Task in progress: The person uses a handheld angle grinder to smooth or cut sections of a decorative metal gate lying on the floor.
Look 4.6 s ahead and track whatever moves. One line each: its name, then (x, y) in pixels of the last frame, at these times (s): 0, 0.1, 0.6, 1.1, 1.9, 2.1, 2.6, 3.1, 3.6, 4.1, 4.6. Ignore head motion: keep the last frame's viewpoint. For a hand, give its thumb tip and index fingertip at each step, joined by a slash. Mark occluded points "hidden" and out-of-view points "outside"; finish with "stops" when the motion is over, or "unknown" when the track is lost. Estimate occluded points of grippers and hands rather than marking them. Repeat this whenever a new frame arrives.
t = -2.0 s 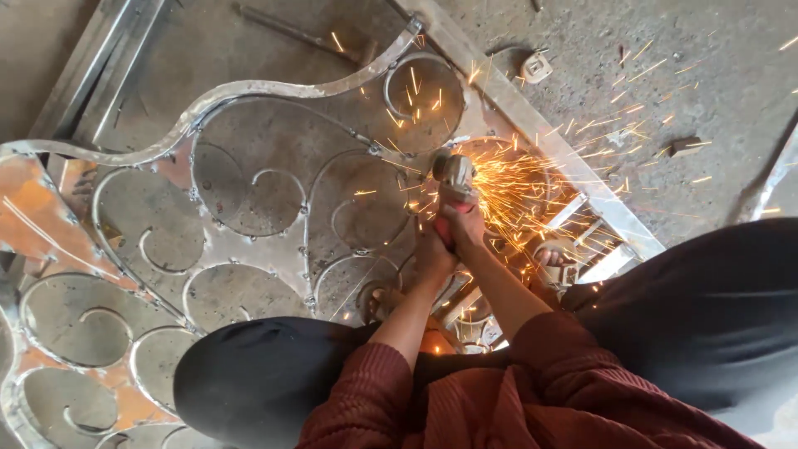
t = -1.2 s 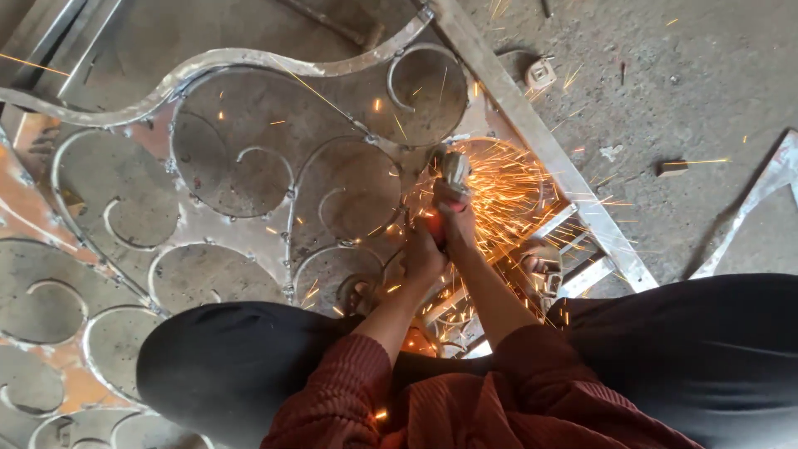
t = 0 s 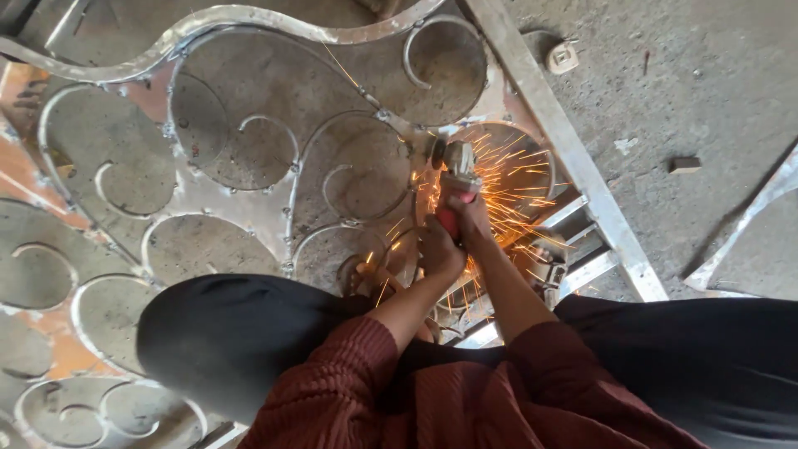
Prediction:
red angle grinder: (456, 192) (450, 199) (447, 196) (445, 192) (443, 196) (447, 186) (446, 204) (442, 211) (441, 213) (442, 213) (449, 214)
left hand: (463, 245)/(433, 224) (467, 242)/(430, 226) (464, 244)/(433, 229) (456, 240)/(428, 220) (460, 238)/(431, 217) (454, 234)/(427, 214) (474, 255)/(441, 236) stops
right hand: (448, 203)/(452, 194) (446, 205)/(453, 195) (440, 206)/(446, 199) (436, 201)/(450, 192) (431, 204)/(447, 191) (434, 201)/(451, 190) (434, 221)/(452, 205) (430, 227)/(448, 212) (429, 227)/(441, 215) (431, 226)/(442, 212) (440, 228)/(452, 216)

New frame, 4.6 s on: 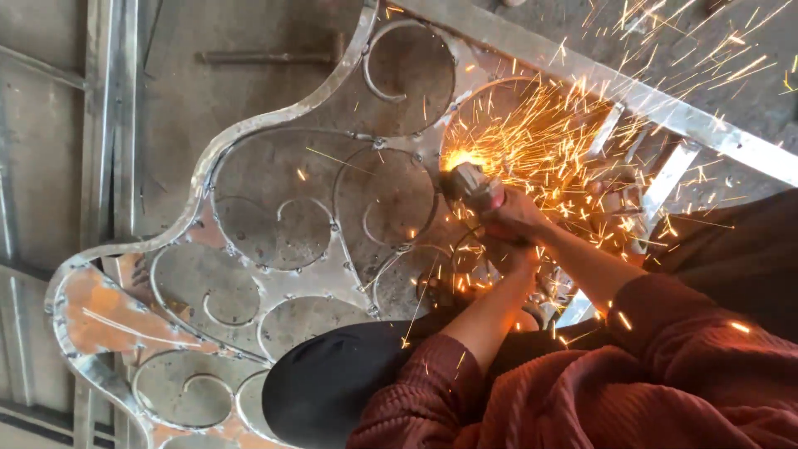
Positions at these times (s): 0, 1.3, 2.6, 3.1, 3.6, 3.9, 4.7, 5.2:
red angle grinder: (487, 200) (485, 215) (477, 172) (482, 182) (480, 204) (501, 167) (486, 215) (479, 218)
left hand: (529, 227)/(491, 225) (534, 242)/(502, 240) (503, 208)/(483, 203) (523, 214)/(482, 208) (537, 226)/(504, 222) (546, 198)/(527, 193) (529, 245)/(499, 257) (522, 246)/(492, 255)
right hand: (485, 216)/(491, 200) (483, 234)/(488, 212) (470, 191)/(481, 173) (475, 198)/(488, 179) (479, 222)/(489, 204) (493, 185)/(507, 164) (480, 226)/(493, 211) (476, 232)/(485, 218)

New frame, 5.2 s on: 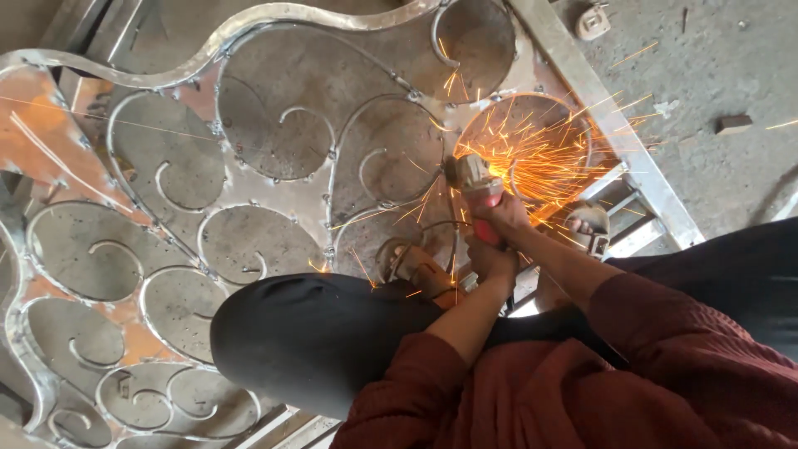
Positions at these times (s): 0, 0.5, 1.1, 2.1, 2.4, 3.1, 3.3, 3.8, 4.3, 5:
red angle grinder: (484, 198) (484, 202) (486, 198) (484, 210) (486, 216) (478, 209) (477, 207) (480, 207) (484, 205) (494, 203)
left hand: (515, 242)/(480, 238) (512, 251)/(482, 242) (521, 243)/(479, 237) (516, 260)/(471, 249) (521, 252)/(476, 251) (538, 237)/(494, 236) (537, 237)/(494, 236) (539, 234)/(498, 233) (541, 234)/(501, 234) (544, 229)/(506, 229)
right hand: (474, 210)/(485, 201) (476, 213)/(485, 204) (481, 209)/(490, 201) (482, 221)/(483, 214) (477, 228)/(500, 217) (467, 235)/(485, 203) (468, 231)/(487, 202) (471, 233)/(486, 202) (470, 228)/(490, 198) (483, 224)/(504, 196)

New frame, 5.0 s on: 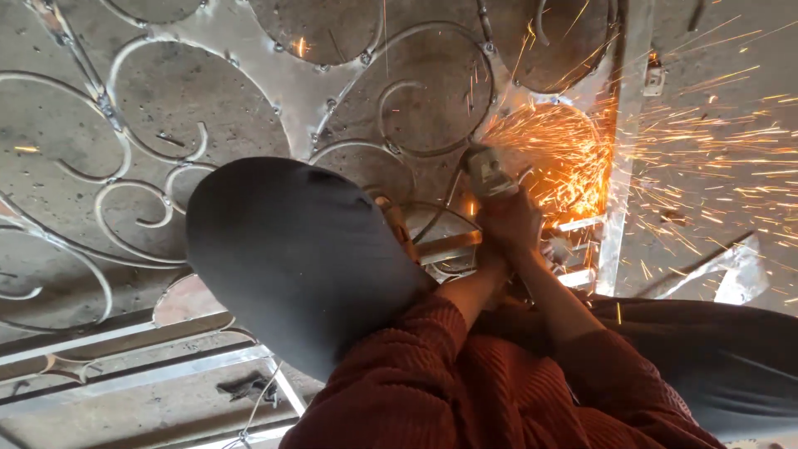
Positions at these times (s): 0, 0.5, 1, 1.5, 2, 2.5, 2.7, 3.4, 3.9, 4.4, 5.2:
red angle grinder: (497, 193) (501, 181) (488, 184) (503, 173) (490, 180) (532, 159) (572, 141) (517, 175) (511, 167) (505, 153) (501, 167)
left hand: (533, 238)/(491, 223) (534, 233)/(494, 218) (526, 222)/(488, 208) (536, 226)/(498, 210) (533, 227)/(496, 211) (560, 222)/(521, 205) (605, 218)/(566, 186) (532, 172)/(538, 180) (521, 168)/(537, 173) (515, 159)/(527, 173) (512, 171)/(519, 176)
right hand: (483, 210)/(513, 191) (481, 199)/(516, 180) (460, 193)/(503, 172) (486, 190)/(516, 171) (478, 196)/(508, 169) (508, 182)/(547, 159) (544, 175)/(581, 143) (518, 198)/(522, 158) (514, 190)/(522, 161) (515, 180)/(526, 154) (505, 191)/(525, 162)

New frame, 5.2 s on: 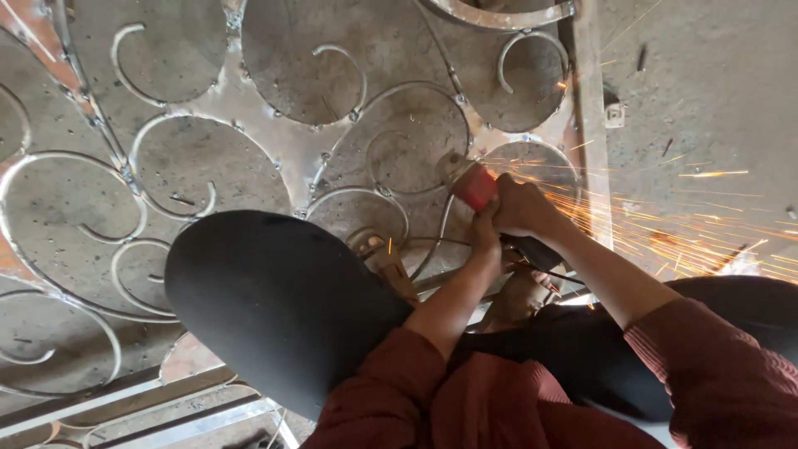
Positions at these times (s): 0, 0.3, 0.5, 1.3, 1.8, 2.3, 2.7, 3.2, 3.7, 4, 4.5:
red angle grinder: (483, 193) (481, 203) (501, 213) (512, 186) (521, 186) (516, 189) (512, 189) stops
left hand: (493, 197)/(501, 202) (491, 208)/(500, 211) (517, 217)/(522, 218) (534, 181)/(534, 196) (547, 193)/(526, 200) (544, 195)/(523, 199) (537, 194)/(526, 204) (540, 193)/(518, 202) (537, 191)/(520, 198) (539, 191)/(514, 196) (536, 196)/(522, 200)
right hand: (486, 214)/(503, 188) (486, 220)/(497, 196) (503, 238)/(508, 214) (516, 214)/(517, 167) (514, 206)/(528, 179) (513, 209)/(520, 178) (516, 221)/(521, 188) (508, 209)/(524, 187) (507, 207)/(514, 183) stops

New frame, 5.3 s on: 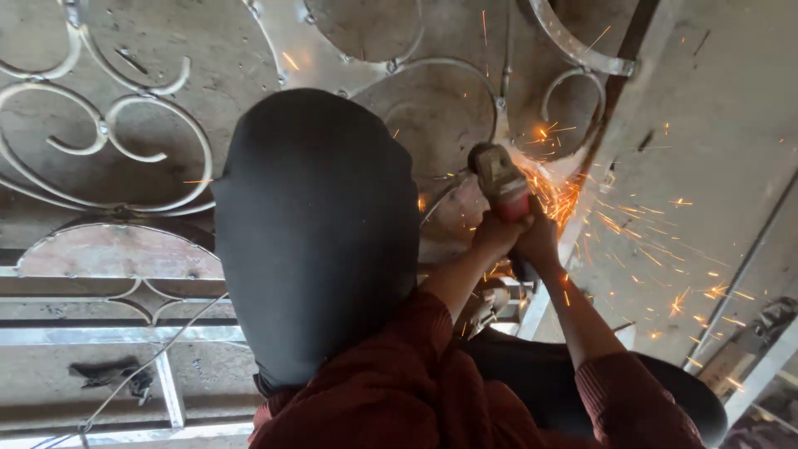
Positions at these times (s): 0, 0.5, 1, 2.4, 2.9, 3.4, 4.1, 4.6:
red angle grinder: (510, 203) (510, 212) (547, 208) (522, 191) (528, 198) (528, 202) (524, 204) (544, 210)
left hand: (532, 219)/(512, 217) (536, 226)/(506, 219) (569, 228)/(537, 222) (540, 205)/(509, 207) (550, 212)/(507, 208) (549, 219)/(503, 214) (545, 223)/(516, 215) (565, 225)/(527, 230)
right hand: (503, 224)/(521, 204) (504, 233)/(528, 198) (537, 220)/(543, 214) (514, 201)/(534, 189) (516, 210)/(539, 189) (515, 214)/(534, 195) (512, 222)/(539, 196) (536, 225)/(543, 215)

